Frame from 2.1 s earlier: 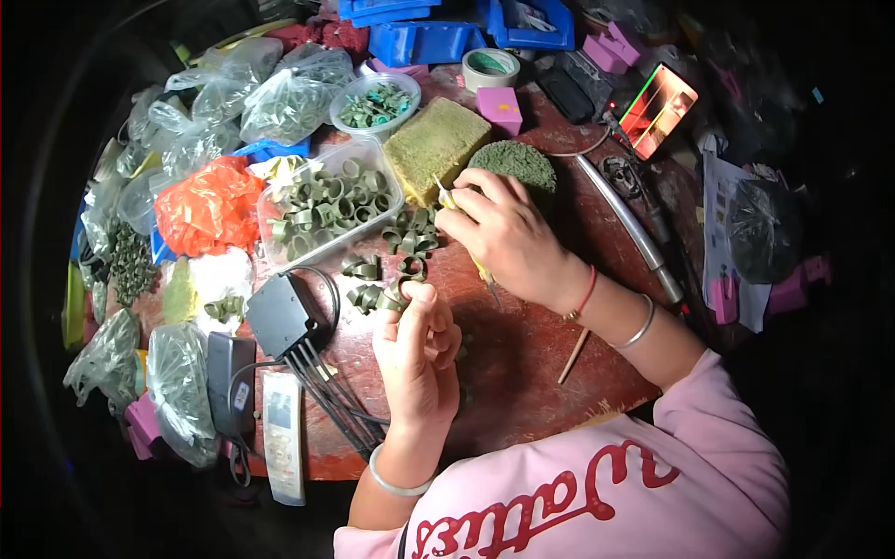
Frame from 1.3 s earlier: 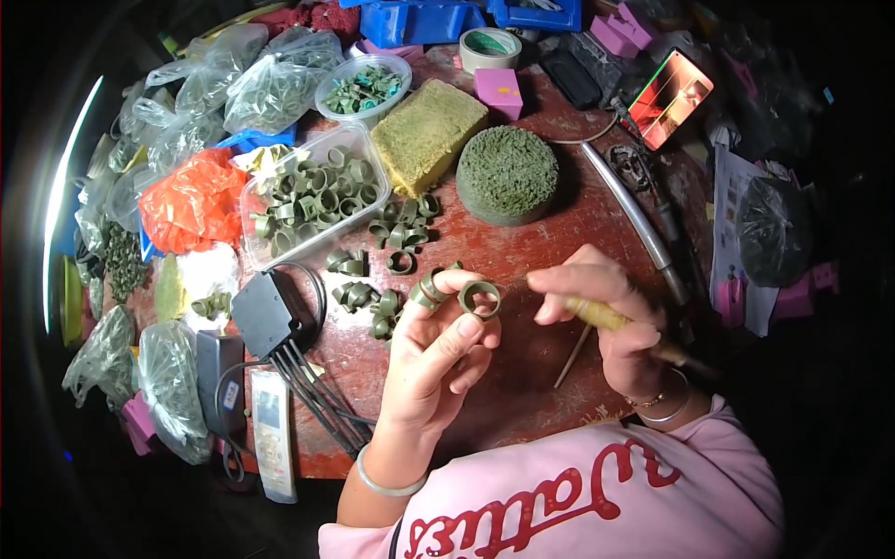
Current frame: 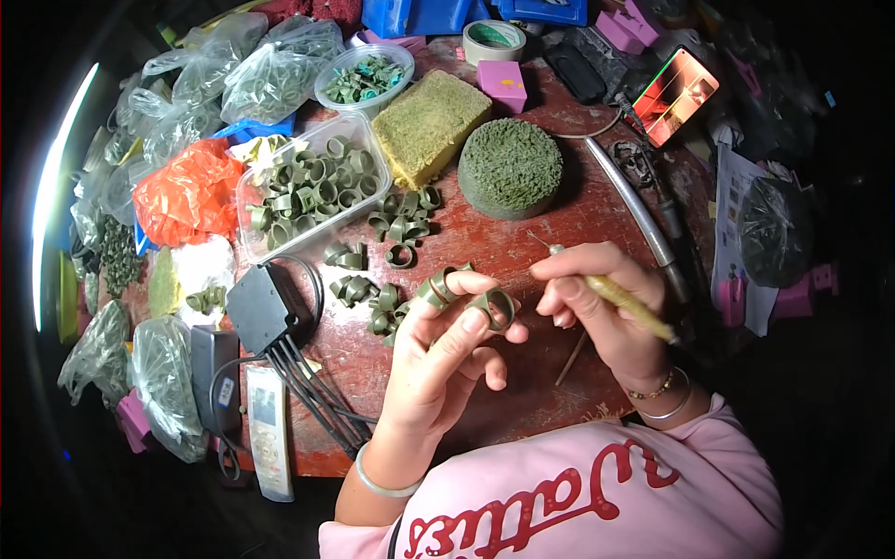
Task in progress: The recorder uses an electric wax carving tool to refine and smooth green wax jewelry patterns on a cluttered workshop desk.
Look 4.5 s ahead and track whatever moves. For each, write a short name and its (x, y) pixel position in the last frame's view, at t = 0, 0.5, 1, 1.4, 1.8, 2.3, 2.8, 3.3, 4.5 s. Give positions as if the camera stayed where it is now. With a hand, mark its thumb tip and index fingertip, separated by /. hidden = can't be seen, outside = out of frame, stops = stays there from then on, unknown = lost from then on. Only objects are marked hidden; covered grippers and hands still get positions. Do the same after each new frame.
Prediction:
yellow-handled carving tool: (620, 296) (585, 326) (585, 325) (595, 318) (617, 327) (633, 315) (691, 247) (645, 287) (634, 322)
electric wax soldering iron: (663, 193) (663, 193) (663, 193) (663, 193) (663, 193) (663, 193) (669, 201) (595, 224) (568, 301)
green wax signet ring: (491, 310) (499, 308) (502, 305) (506, 310) (485, 294) (492, 296) (510, 308) (518, 317) (519, 326)
stack of green wax rings: (438, 289) (436, 293) (440, 290) (448, 296) (422, 287) (429, 291) (450, 296) (463, 300) (465, 303)
left hand: (471, 311)/(489, 281) (510, 331)/(491, 282) (513, 336)/(495, 279) (509, 332)/(497, 277) (497, 320)/(473, 261) (505, 320)/(482, 266) (519, 336)/(504, 279) (524, 339)/(513, 298) (522, 345)/(512, 317)
right hand: (546, 301)/(545, 272) (518, 324)/(521, 309) (520, 320)/(524, 303) (537, 318)/(530, 292) (606, 320)/(532, 320) (658, 302)/(570, 303) (672, 227)/(686, 222) (614, 246)/(627, 230) (572, 317)/(599, 289)

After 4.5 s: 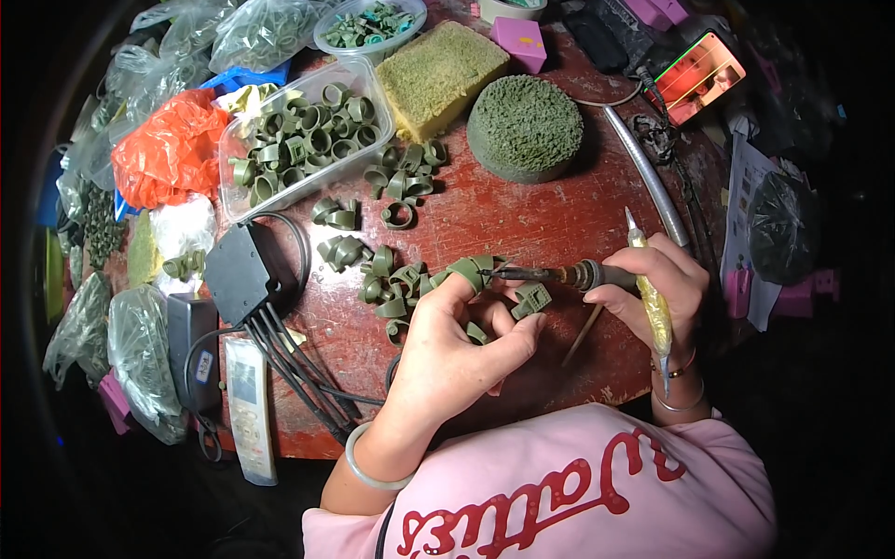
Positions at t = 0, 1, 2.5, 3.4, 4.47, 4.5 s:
yellow-handled carving tool: (653, 305) (709, 241) (652, 321) (658, 324) stops
electric wax soldering iron: (585, 275) (690, 180) (708, 174) stops
green wax signet ring: (530, 300) (515, 286) (520, 284) (525, 292) stops
stack of green wax rings: (471, 271) (450, 259) (458, 258) (457, 264) stops
left hand: (533, 322)/(523, 289) (529, 308)/(510, 254) (507, 300)/(509, 251) (514, 314)/(516, 265) (518, 320)/(515, 268) (518, 320)/(515, 268)
right hand: (587, 293)/(618, 266) (697, 203)/(705, 189) (575, 335)/(582, 306) (579, 340)/(585, 314) (588, 342)/(592, 314) (588, 342)/(592, 314)

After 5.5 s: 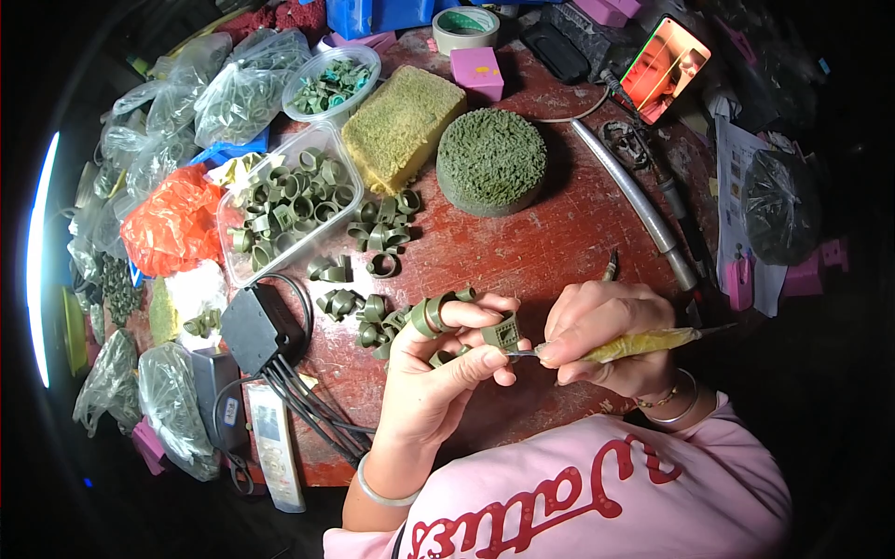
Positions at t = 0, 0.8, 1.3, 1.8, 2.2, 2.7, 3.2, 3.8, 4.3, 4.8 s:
yellow-handled carving tool: (629, 344) (627, 341) (639, 322) (630, 349) (629, 344) (625, 353) (633, 339) (629, 340) (635, 332) (623, 352)
left hand: (497, 358)/(486, 312) (495, 361)/(486, 319) (490, 356)/(483, 309) (495, 361)/(491, 315) (496, 361)/(490, 317) (505, 366)/(502, 323) (499, 363)/(495, 317) stops
right hand: (561, 380)/(557, 354) (552, 371)/(551, 348) (574, 349)/(570, 330) (548, 371)/(554, 353) (546, 367)/(553, 351) (542, 384)/(543, 366) (553, 366)/(560, 347) (548, 369)/(553, 351) (567, 374)/(561, 350) (545, 373)/(547, 353)

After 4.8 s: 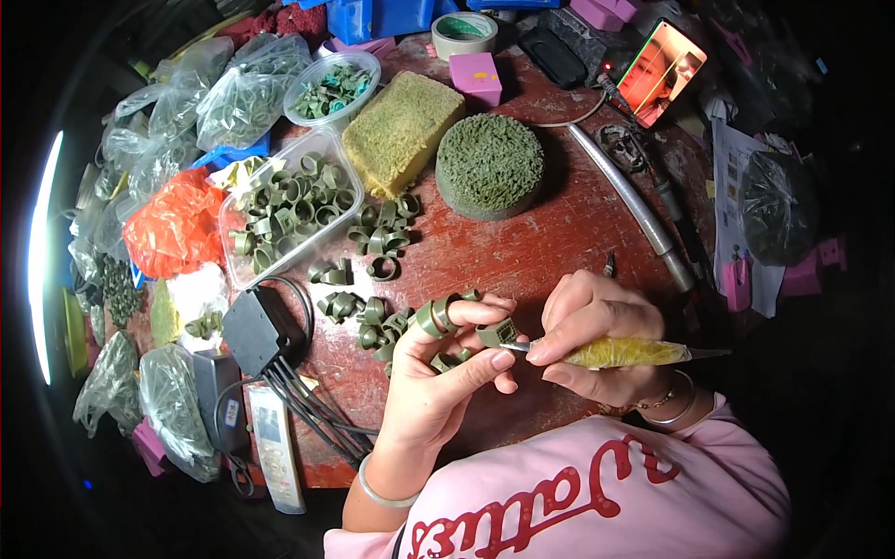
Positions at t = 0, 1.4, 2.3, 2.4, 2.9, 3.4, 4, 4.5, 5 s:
yellow-handled carving tool: (620, 352) (627, 342) (629, 342) (630, 342) (626, 342) (623, 334) (615, 371) (615, 364) (616, 363)
right hand: (543, 373)/(545, 353) (548, 366)/(546, 347) (550, 368)/(549, 346) (548, 366)/(547, 345) (544, 367)/(548, 349) (564, 362)/(557, 336) (529, 379)/(537, 359) stops

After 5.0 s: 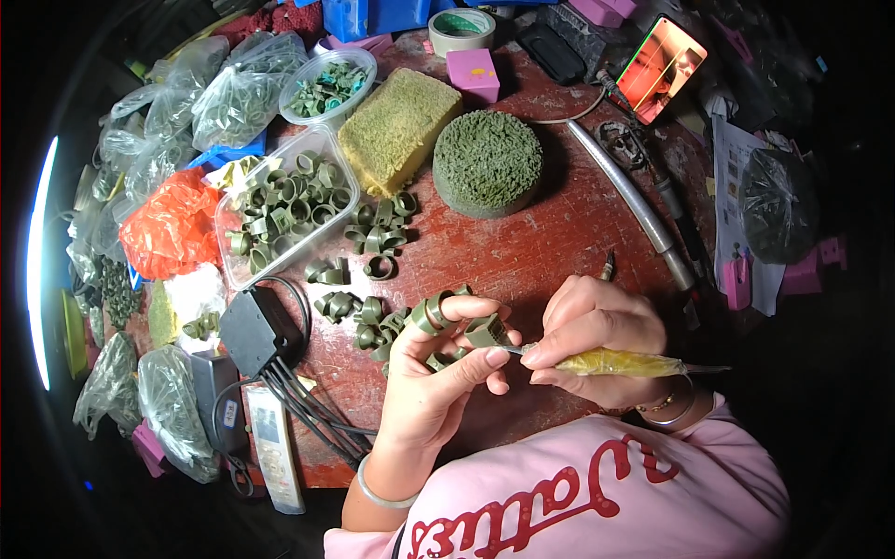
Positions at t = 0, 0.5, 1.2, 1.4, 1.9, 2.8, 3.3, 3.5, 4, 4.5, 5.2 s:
yellow-handled carving tool: (615, 363) (604, 380) (597, 393) (599, 390) (605, 384) (630, 325) (629, 296) (610, 281) (435, 261) (554, 357) (588, 323)
green wax signet ring: (485, 333) (485, 328) (483, 326) (484, 327) (487, 326) (485, 324) (476, 319) (466, 354) (454, 352) (444, 351) (436, 352)
stack of green wax rings: (428, 314) (426, 313) (427, 311) (428, 311) (429, 309) (430, 308) (431, 307) (446, 315) (353, 304) (430, 313) (411, 312)
left hand: (497, 356)/(485, 303) (491, 351)/(479, 298) (487, 351)/(477, 293) (487, 350)/(478, 295) (492, 352)/(482, 294) (493, 345)/(482, 298) (491, 343)/(477, 289) (504, 361)/(503, 322) (365, 318)/(380, 312) (498, 339)/(490, 302) (501, 344)/(476, 301)
right hand: (532, 382)/(538, 357) (530, 384)/(533, 362) (532, 374)/(537, 363) (533, 367)/(537, 353) (540, 359)/(548, 339) (573, 347)/(572, 328) (585, 304)/(577, 288) (552, 260)/(533, 250) (422, 244)/(411, 236) (517, 343)/(526, 350) (525, 319)/(540, 306)

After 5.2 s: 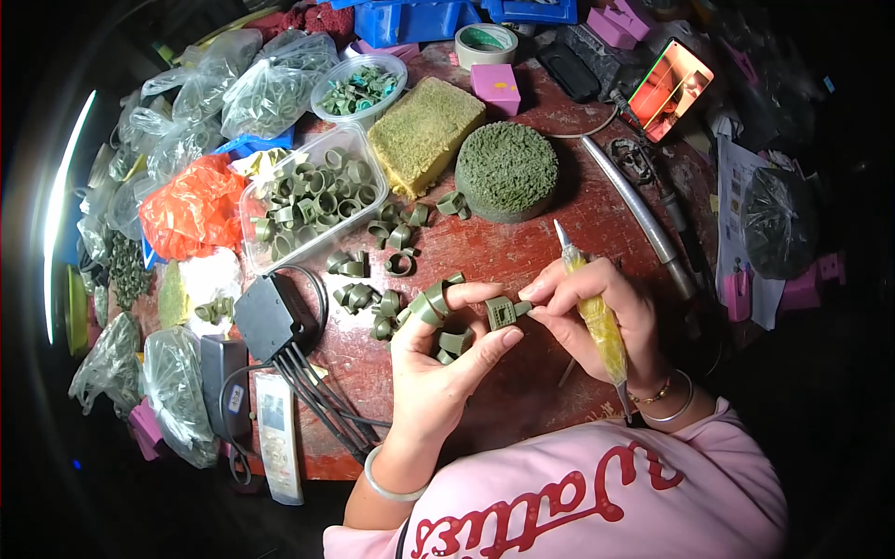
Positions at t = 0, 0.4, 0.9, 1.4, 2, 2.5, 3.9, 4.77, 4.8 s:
yellow-handled carving tool: (597, 319) (592, 349) (607, 329) (617, 285) (651, 286) (683, 249) (629, 328) (634, 293) (636, 293)
electric wax soldering iron: (668, 197) (668, 197) (668, 197) (668, 197) (668, 197) (664, 202) (573, 305) (597, 234) (597, 234)
green wax signet ring: (502, 312) (485, 314) (490, 319) (503, 327) (514, 338) (492, 314) (476, 299) stops
stack of green wax rings: (431, 303) (425, 303) (436, 307) (449, 315) (470, 323) (452, 310) (433, 301) stops
left hand: (515, 338)/(494, 296) (501, 329)/(479, 292) (506, 330)/(483, 306) (528, 345)/(507, 306) (532, 356)/(524, 314) (504, 337)/(496, 283) (481, 319)/(477, 272) (467, 311)/(467, 266) (465, 309)/(468, 265)
right hand: (539, 313)/(554, 300) (531, 362)/(542, 323) (533, 339)/(544, 317) (572, 307)/(565, 297) (582, 328)/(581, 317) (671, 231)/(685, 214) (577, 320)/(603, 290) (611, 260)/(623, 242) (611, 260)/(623, 241)

